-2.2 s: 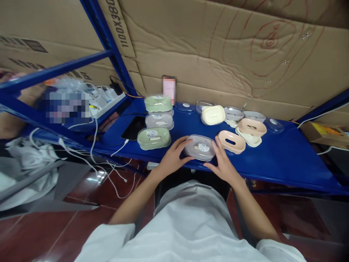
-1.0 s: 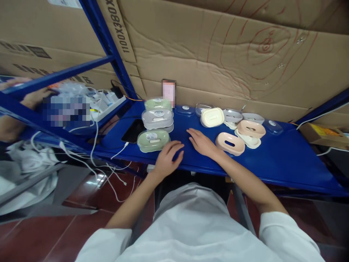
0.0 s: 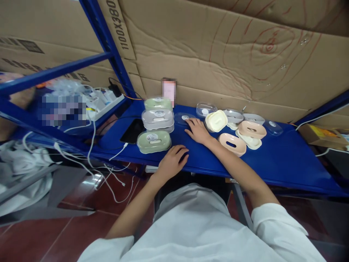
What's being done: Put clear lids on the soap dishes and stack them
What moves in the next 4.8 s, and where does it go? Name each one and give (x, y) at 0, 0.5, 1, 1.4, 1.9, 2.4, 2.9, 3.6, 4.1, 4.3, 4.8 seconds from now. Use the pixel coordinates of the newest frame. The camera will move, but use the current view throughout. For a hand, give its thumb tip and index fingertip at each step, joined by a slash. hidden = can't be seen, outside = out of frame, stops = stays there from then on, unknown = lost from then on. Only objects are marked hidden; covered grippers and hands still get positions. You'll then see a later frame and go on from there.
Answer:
clear lid with sticker: (184, 119) (189, 139) (189, 139) (189, 139) (189, 139) (189, 139) (189, 139) (208, 148) (208, 149) (204, 150) (193, 139)
cream soap dish base: (217, 120) (217, 123) (230, 140) (215, 150) (210, 157) (209, 164) (209, 164) hidden hidden hidden hidden
pink slotted soap tray: (232, 145) (232, 145) (233, 144) (234, 143) (234, 144) (210, 153) (211, 154) (210, 153) (209, 154) (205, 154) (194, 143)
left hand: (186, 156)/(189, 152) (189, 157)/(192, 145) (187, 156)/(187, 151) (191, 156)/(197, 147) (199, 165)/(199, 162) (198, 165)/(202, 158) (190, 151)/(194, 139) (206, 162)/(209, 151) (205, 164)/(209, 154) (199, 163)/(203, 153) (189, 157)/(196, 148)
right hand: (186, 128)/(185, 120) (211, 131)/(213, 124) (241, 142)/(242, 142) (235, 154)/(235, 154) (242, 156)/(240, 150) (213, 170)/(210, 160) (217, 167)/(214, 160) (215, 163)/(216, 147) (215, 163)/(216, 147) (214, 164)/(220, 145) (201, 156)/(196, 143)

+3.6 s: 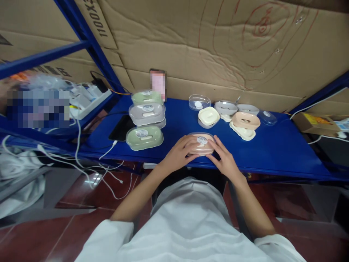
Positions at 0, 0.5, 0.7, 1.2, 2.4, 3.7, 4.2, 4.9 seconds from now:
clear lid with sticker: (201, 142) (200, 143) (196, 144) (185, 133) (177, 106) stops
pink slotted soap tray: (201, 146) (200, 147) (196, 148) (185, 137) (177, 109) stops
cream soap dish base: (209, 116) (209, 116) (209, 116) (209, 116) (208, 115) (191, 138) stops
left hand: (199, 156)/(202, 144) (198, 157)/(201, 148) (191, 157)/(195, 147) (182, 151)/(188, 142) (183, 152)/(187, 141) (184, 149)/(185, 146) stops
right hand: (208, 156)/(209, 140) (209, 156)/(209, 140) (207, 157)/(212, 138) (194, 150)/(189, 137) (213, 112)/(212, 107) (228, 128)/(233, 123) unknown

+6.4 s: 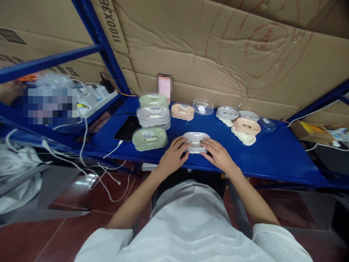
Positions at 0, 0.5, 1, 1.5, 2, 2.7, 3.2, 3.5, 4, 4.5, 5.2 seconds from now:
grey slotted soap tray: (196, 142) (195, 142) (197, 143) (196, 142) (197, 143) (195, 144) (196, 144) (195, 114) (181, 106) stops
clear lid with sticker: (203, 107) (203, 107) (203, 107) (203, 107) (210, 113) (195, 139) (195, 140) (195, 109) (181, 101) stops
clear lid with sticker: hidden hidden hidden hidden (208, 115) (208, 115) (208, 115) (207, 116) (207, 118) (206, 120) (197, 144)
left hand: (188, 152)/(192, 146) (188, 152)/(192, 147) (189, 152)/(192, 148) (189, 152)/(192, 149) (189, 152)/(192, 148) (190, 152)/(188, 139) (190, 151)/(187, 138) (187, 149)/(187, 137) (188, 151)/(188, 143) (188, 151)/(189, 143) (191, 153)/(194, 144)
right hand: (202, 154)/(198, 145) (206, 151)/(201, 143) (211, 118)/(208, 111) (210, 117)/(209, 114) (215, 111)/(214, 114) (202, 140)/(197, 129) (198, 155)/(193, 136) (195, 124)/(197, 106) (181, 113)/(182, 95) (208, 130)/(206, 129) (226, 126)/(224, 118)

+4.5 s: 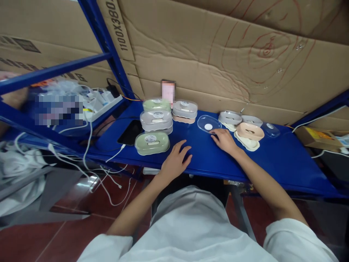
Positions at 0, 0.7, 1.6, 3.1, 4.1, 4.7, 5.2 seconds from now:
clear lid with sticker: (209, 124) (200, 150) (194, 145) (193, 131) stops
pink slotted soap tray: (250, 131) (255, 131) (218, 139) (218, 143) (206, 149) (206, 149) (205, 151)
cream soap dish base: (249, 143) (249, 143) (240, 139) (211, 157) (211, 157) (215, 156) (213, 159)
left hand: (190, 156)/(192, 148) (193, 158)/(196, 149) (190, 155)/(191, 145) (188, 153)/(190, 141) (192, 145)/(195, 138) (201, 163)/(206, 152) (197, 162)/(199, 159)
right hand: (210, 135)/(208, 134) (229, 132)/(227, 123) (239, 143)/(239, 134) (228, 156)/(224, 148) (209, 164)/(204, 155) (214, 164)/(211, 154) (214, 164)/(210, 157)

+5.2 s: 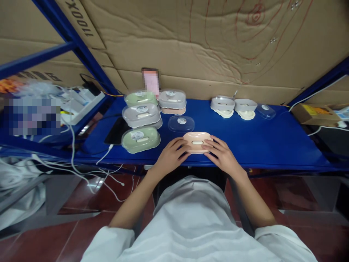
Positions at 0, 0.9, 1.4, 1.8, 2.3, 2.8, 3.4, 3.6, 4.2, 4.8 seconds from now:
clear lid with sticker: (181, 123) (198, 140) (198, 139) (198, 139) (189, 130) (174, 119) stops
pink slotted soap tray: (197, 142) (198, 145) (198, 144) (198, 143) (190, 134) (175, 123) stops
grey slotted soap tray: (222, 104) (222, 104) (222, 104) (222, 104) (222, 104) (222, 104) (201, 133) (198, 138) (196, 131) (197, 141)
cream soap dish base: (225, 114) (225, 114) (225, 114) (225, 114) (225, 114) (225, 114) (225, 114) (225, 114) (199, 148) (198, 151)
left hand: (189, 154)/(191, 150) (195, 145)/(196, 137) (195, 152)/(199, 145) (195, 151)/(199, 147) (189, 148)/(196, 141) (190, 148)/(193, 134) (191, 149)/(193, 134) (193, 151)/(196, 142) (189, 147)/(193, 137) (193, 154)/(193, 149)
right hand: (206, 154)/(201, 147) (205, 154)/(211, 132) (207, 154)/(206, 138) (207, 152)/(205, 138) (198, 144)/(196, 133) (219, 112)/(220, 103) (199, 142)/(194, 135) (208, 137)/(201, 133) (209, 153)/(203, 151) (206, 153)/(201, 146)

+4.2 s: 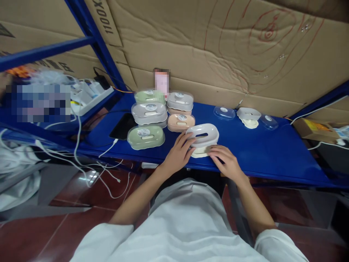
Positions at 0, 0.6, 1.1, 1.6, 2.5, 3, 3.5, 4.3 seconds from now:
grey slotted soap tray: (202, 135) (201, 145) (201, 148) (200, 146) (201, 149) stops
clear lid with sticker: (224, 113) (224, 113) (223, 118) (209, 131) (201, 144) stops
clear lid with sticker: (269, 122) (269, 122) (269, 122) (269, 122) (269, 122) (268, 122) (250, 125) (216, 131)
left hand: (194, 149)/(198, 140) (196, 157)/(196, 151) (195, 157)/(195, 151) (196, 155)/(193, 132) (197, 155)/(196, 136) stops
right hand: (212, 158)/(207, 154) (209, 157)/(204, 150) (220, 126)/(223, 115) (221, 132)/(218, 122) (217, 146)/(214, 133) (262, 119)/(268, 119) unknown

